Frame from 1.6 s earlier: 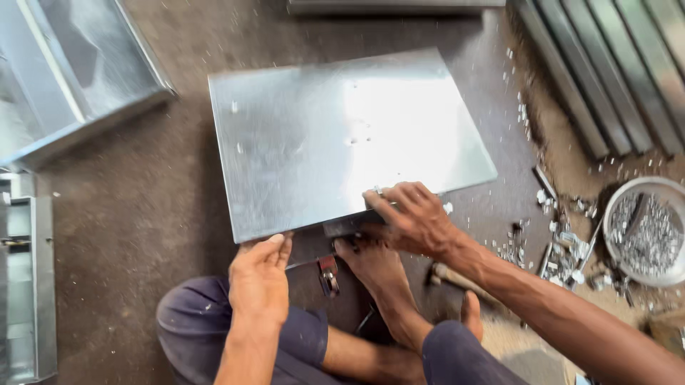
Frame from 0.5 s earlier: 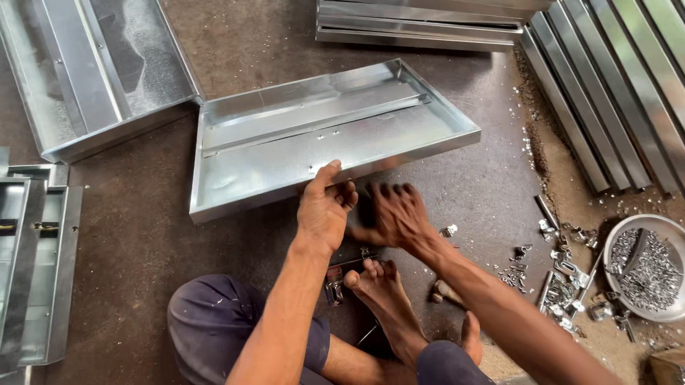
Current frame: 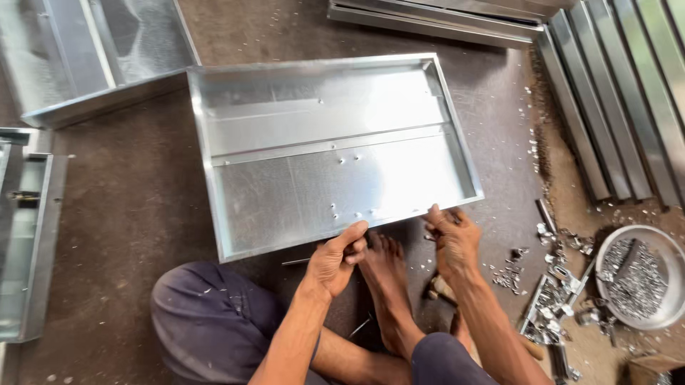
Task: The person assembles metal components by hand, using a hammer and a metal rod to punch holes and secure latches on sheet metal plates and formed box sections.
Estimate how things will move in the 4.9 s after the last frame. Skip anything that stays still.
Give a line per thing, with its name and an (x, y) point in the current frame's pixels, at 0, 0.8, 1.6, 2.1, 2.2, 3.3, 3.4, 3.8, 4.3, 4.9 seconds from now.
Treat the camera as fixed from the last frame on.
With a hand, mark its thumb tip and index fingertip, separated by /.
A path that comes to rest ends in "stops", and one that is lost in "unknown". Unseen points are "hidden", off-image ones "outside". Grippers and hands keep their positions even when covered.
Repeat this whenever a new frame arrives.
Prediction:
shallow sheet metal door panel: (332, 153) (342, 153) (356, 159) (358, 148) (360, 149) (397, 121) (403, 124) (404, 132) (401, 122) (431, 121)
wooden-handled hammer: (447, 293) (476, 306) (426, 245) (585, 320) (433, 244) (486, 207) (496, 206) (479, 212) (536, 242) (558, 271)
left hand: (361, 226)/(358, 229) (368, 229)/(364, 219) (374, 229)/(363, 216) (376, 229)/(361, 215) (376, 228)/(363, 214) (389, 207)/(376, 198) (387, 207)/(374, 199) (381, 212)/(361, 194) (379, 210)/(355, 194) (468, 227)/(473, 216)
right hand: (436, 207)/(438, 203) (493, 335)/(496, 323) (453, 275)/(453, 291) (464, 281)/(462, 283) (458, 273)/(458, 282) (465, 278)/(456, 278) (460, 271)/(456, 281) (466, 279)/(460, 274) (469, 287)/(471, 278) (518, 290)/(522, 281)

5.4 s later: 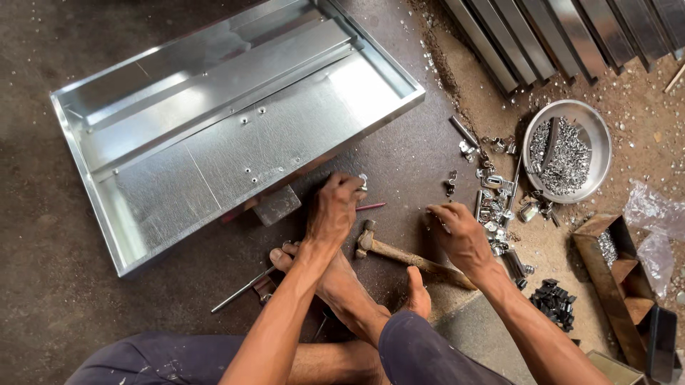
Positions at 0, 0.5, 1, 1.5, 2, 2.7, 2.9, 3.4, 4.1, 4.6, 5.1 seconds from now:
shallow sheet metal door panel: (230, 123) (230, 123) (230, 123) (230, 123) (230, 123) (230, 123) (230, 123) (230, 123) (185, 78) (186, 39) (232, 138)
small shiny metal bracket: (362, 182) (363, 200) (353, 203) (346, 177) (346, 177) (346, 177) (346, 177) (346, 177) (346, 177) (346, 177) hidden
small shiny metal bracket: hidden hidden hidden hidden (440, 224) (355, 209) (343, 223) (335, 237) (170, 107) (131, 64) hidden
left hand: (356, 190)/(363, 184) (365, 215)/(357, 195) (355, 212)/(347, 193) (310, 270)/(309, 261) (430, 219)/(434, 203) (357, 225)/(356, 214) (336, 231)/(335, 219) (326, 246)/(325, 232) (110, 66)/outside (121, 59)/outside (203, 171)/(190, 162)
right hand: (434, 221)/(436, 208) (393, 218)/(391, 212) (405, 216)/(404, 214) (456, 211)/(456, 206) (448, 215)/(449, 209) (367, 223)/(367, 210) (364, 226)/(357, 216) (342, 238)/(339, 226) (191, 118)/(191, 99) (136, 65)/(139, 49) (244, 142)/(243, 161)

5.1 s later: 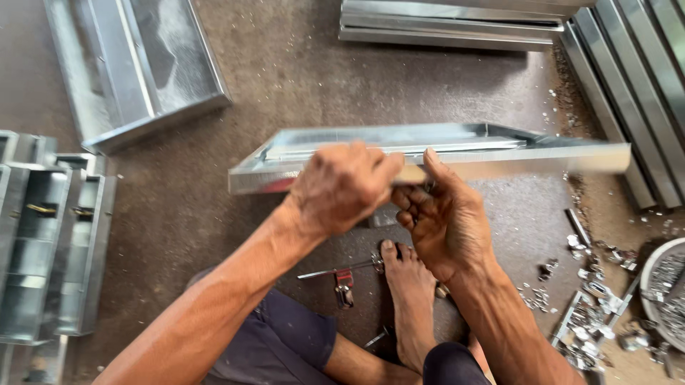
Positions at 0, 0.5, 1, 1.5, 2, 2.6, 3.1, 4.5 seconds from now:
shallow sheet metal door panel: (423, 155) (403, 153) (410, 155) (389, 174) (400, 169) (403, 178) (400, 175) (417, 152)
wooden-handled hammer: (442, 292) (442, 292) (442, 292) (442, 292) (496, 335) (433, 261) (432, 275) (478, 304)
steel anvil block: (382, 216) (382, 216) hidden hidden hidden hidden hidden (409, 239)
left hand: (386, 171)/(382, 160) (390, 238)/(392, 228) (380, 215)/(385, 210) (397, 264)/(394, 247) (387, 258)/(379, 243) (386, 258)/(385, 251) (389, 257)/(379, 253) (380, 205)/(383, 209)
right hand: (434, 162)/(421, 176) (415, 199)/(415, 204) (415, 209)/(412, 213) (461, 264)/(475, 251) (518, 364)/(525, 366) (464, 300)/(465, 317) (470, 307)/(473, 325) (418, 231)/(423, 207)

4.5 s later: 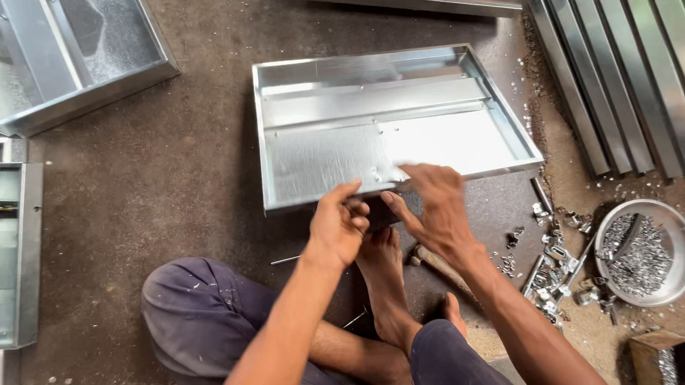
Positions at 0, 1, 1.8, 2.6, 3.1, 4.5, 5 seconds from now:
shallow sheet metal door panel: (387, 123) (383, 115) (385, 113) (321, 76) (379, 135) (373, 160) (373, 160)
wooden-handled hammer: (447, 273) (427, 239) (420, 228) (479, 284) stops
sliding bolt rod with hasp: (287, 260) (287, 260) (287, 260) (287, 260) (314, 249) (393, 185) (355, 154)
steel anvil block: (383, 212) (355, 214) (355, 214) (355, 214) (355, 214) hidden hidden
small shiny metal bracket: hidden hidden hidden (314, 11) (314, 139) (318, 164) hidden
left hand: (349, 180)/(353, 184) (316, 184)/(291, 180) (318, 177)/(289, 175) (285, 35)/(249, 68) (307, 246)/(316, 242) (440, 183)/(438, 178) (398, 145)/(400, 142)
right hand: (389, 205)/(394, 180) (450, 284)/(445, 289) (451, 273)/(455, 280) (399, 289)/(395, 249) (477, 231)/(436, 206) (515, 260)/(513, 253) (519, 190)/(516, 189)

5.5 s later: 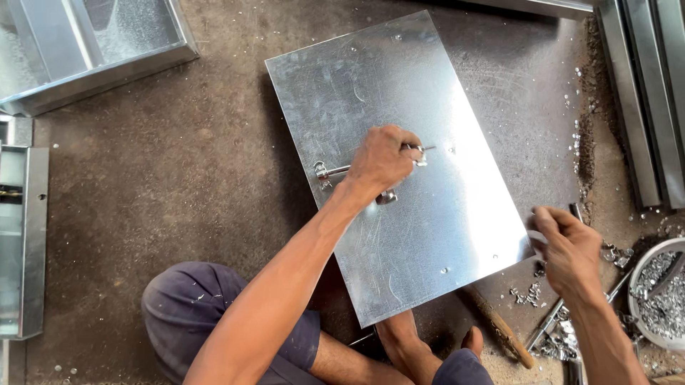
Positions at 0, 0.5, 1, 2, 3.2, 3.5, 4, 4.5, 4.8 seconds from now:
shallow sheet metal door panel: (394, 166) (377, 179) (380, 173) (372, 172) stops
sliding bolt rod with hasp: (375, 163) (321, 175) (341, 173) (346, 174) stops
left hand: (416, 152)/(418, 149) (349, 172)/(351, 166) (362, 168)/(356, 163) (362, 166)/(356, 162) (361, 162)/(354, 160) (360, 162)/(356, 160) (362, 163)/(357, 161) stops
right hand: (543, 215)/(536, 216) (510, 215)/(508, 203) (366, 154)/(361, 151) (369, 154)/(370, 124) (373, 153)/(373, 152) (371, 151)/(371, 147) (373, 153)/(370, 150) (360, 126)/(365, 121) (368, 127)/(373, 123)

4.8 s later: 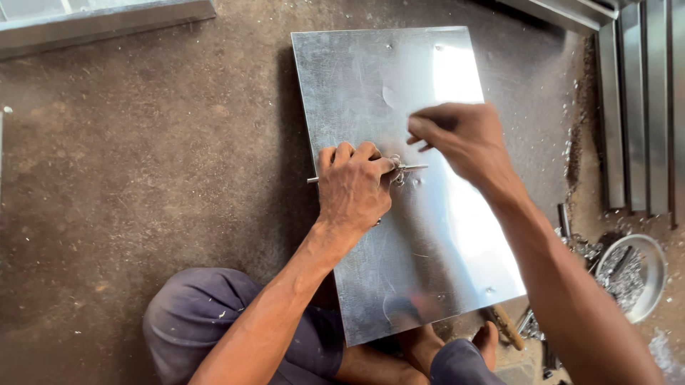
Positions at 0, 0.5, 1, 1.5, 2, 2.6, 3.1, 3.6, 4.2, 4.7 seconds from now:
shallow sheet metal door panel: (405, 184) (405, 184) (414, 197) (441, 170) (506, 207) (425, 169) (428, 158) (404, 117) (360, 148) (366, 144)
wooden-handled hammer: (503, 323) (503, 323) (503, 323) (503, 323) (503, 323) (503, 323) (503, 323) (503, 323) (503, 323) (485, 333)
sliding bolt rod with hasp: (369, 173) (377, 174) (365, 173) (426, 153) (433, 199) (439, 245) (438, 230) (420, 184) (363, 260) (369, 259)
small shiny metal bracket: hidden hidden (342, 212) (397, 209) hidden hidden hidden hidden hidden hidden
left hand: (394, 170)/(395, 166) (401, 172)/(399, 168) (329, 213)/(314, 190) (428, 354)/(385, 188) (588, 352)/(619, 315) (375, 238)/(379, 219) (356, 178)/(385, 174) (344, 122)/(390, 105) (325, 191)/(345, 185) (338, 188)/(354, 186)
right hand: (413, 130)/(414, 125) (415, 178)/(409, 179) (406, 181)/(409, 171) (411, 181)/(408, 152) (390, 191)/(374, 181) (462, 219)/(440, 207) (465, 215)/(439, 203) (374, 220)/(403, 166) (457, 292)/(476, 273) (493, 358)/(491, 350)

